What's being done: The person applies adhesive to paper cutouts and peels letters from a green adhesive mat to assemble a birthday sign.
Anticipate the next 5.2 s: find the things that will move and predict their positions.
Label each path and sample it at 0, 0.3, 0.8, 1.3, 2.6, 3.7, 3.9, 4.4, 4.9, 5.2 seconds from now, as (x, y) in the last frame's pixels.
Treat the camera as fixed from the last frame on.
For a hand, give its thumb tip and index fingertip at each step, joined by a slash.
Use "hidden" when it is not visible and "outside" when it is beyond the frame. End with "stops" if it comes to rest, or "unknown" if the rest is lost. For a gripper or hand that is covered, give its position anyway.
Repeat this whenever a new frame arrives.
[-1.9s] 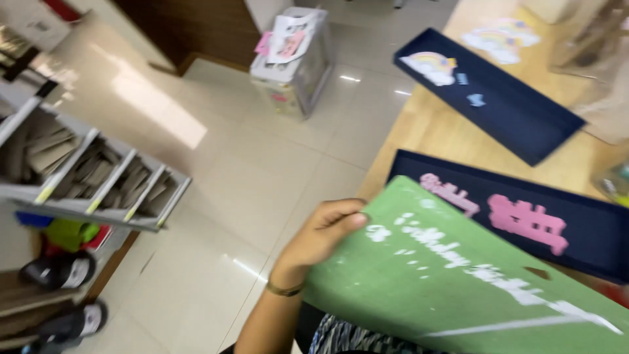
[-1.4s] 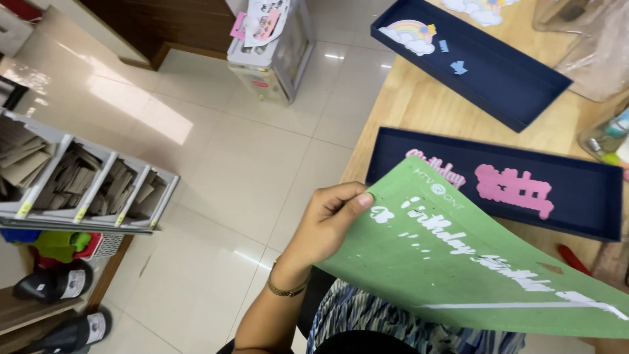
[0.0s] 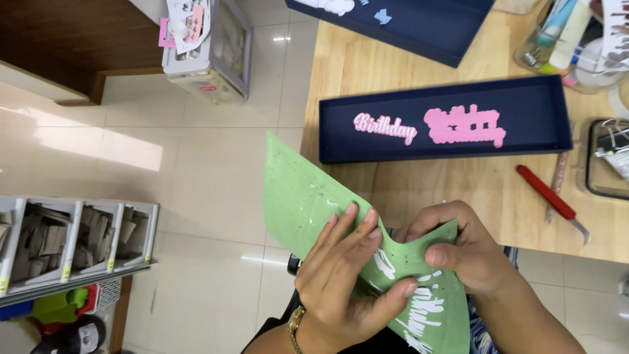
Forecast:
green adhesive cutting mat: (374, 251) (374, 252) (374, 252) (376, 250) (376, 246) (376, 246) (375, 246) (375, 244) (388, 238) (392, 244)
white letter B cutout: (384, 264) (379, 266) (374, 264) (376, 261) (368, 228) (363, 226) (363, 225) (374, 225) (412, 217) (413, 222)
left hand: (411, 278)/(378, 236) (390, 274)/(379, 238) (397, 275)/(374, 231) (391, 272)/(375, 233) (372, 236)/(367, 235) (350, 228)/(351, 235) (351, 225)/(351, 231) (384, 229)/(364, 212) (314, 222)/(325, 223) (379, 211)/(375, 176)
right hand: (429, 257)/(410, 248) (419, 262)/(398, 246) (407, 259)/(394, 245) (413, 250)/(389, 240) (409, 230)/(403, 224) (418, 223)/(411, 216) (418, 221)/(413, 213) (422, 215)/(418, 207) (469, 207)/(452, 192) (480, 203)/(460, 193)

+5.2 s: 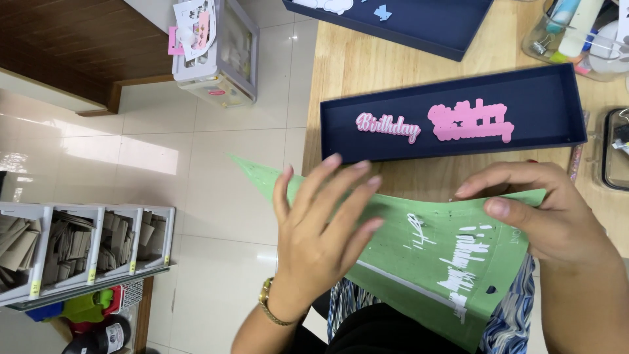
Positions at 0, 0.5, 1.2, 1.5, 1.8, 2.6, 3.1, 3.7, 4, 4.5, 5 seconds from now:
green adhesive cutting mat: (393, 246) (412, 228) (456, 243) (461, 236) (465, 238) (469, 236) (477, 228) (472, 221) (439, 232) (326, 281) (327, 247)
white letter B cutout: (415, 223) (409, 208) (462, 268) (477, 263) (478, 263) (483, 275) (487, 271) (489, 286) (615, 235) (444, 150) (420, 129)
left hand: (375, 214)/(369, 179) (376, 215)/(368, 223) (436, 271)/(421, 269) (450, 267)/(436, 262) (466, 255)/(445, 258) (466, 256)/(460, 268) (465, 252)/(454, 262) (459, 243)/(447, 251) (405, 256)/(382, 267) (293, 303)/(322, 282) (305, 283)/(314, 282)
right hand: (482, 203)/(463, 192) (396, 241)/(447, 193) (429, 278)/(447, 228) (443, 282)/(496, 230) (465, 270)/(474, 267) (476, 273)/(487, 273) (488, 277)/(519, 260) (496, 292)/(513, 278) (625, 233)/(616, 236) (458, 149)/(448, 139) (427, 123)/(411, 120)

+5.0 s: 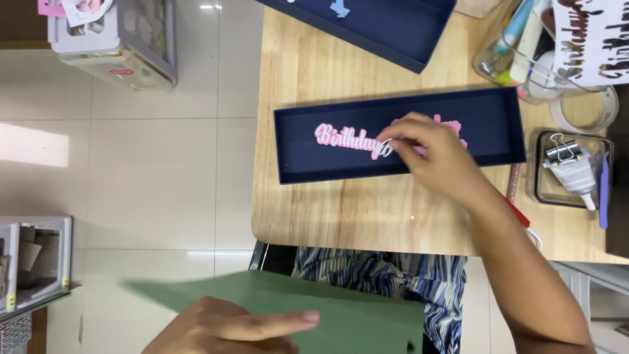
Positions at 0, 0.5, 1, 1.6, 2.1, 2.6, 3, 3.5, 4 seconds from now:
green adhesive cutting mat: (305, 310) (281, 300) (280, 293) (276, 291) (268, 290) (273, 293) (345, 253) (456, 280) (458, 284)
white letter B cutout: (385, 148) (330, 151) (321, 166) (315, 165) stops
pink and white Birthday cutout: (348, 140) (315, 135) (314, 133) (318, 134) (383, 37) (401, 22) stops
left hand: outside outside/(288, 342) (281, 336)/(301, 330) (275, 328)/(294, 324) (265, 339)/(290, 325) (286, 330)/(302, 314) (325, 227)/(317, 240) (374, 276)/(396, 256) (358, 250)/(347, 257)
right hand: (394, 144)/(377, 140) (331, 145)/(318, 150) (322, 161)/(319, 161) (341, 146)/(334, 129) (403, 62)/(404, 46) (428, 75)/(424, 69) (529, 219)/(530, 179) (552, 272)/(588, 256) (506, 273)/(515, 254)

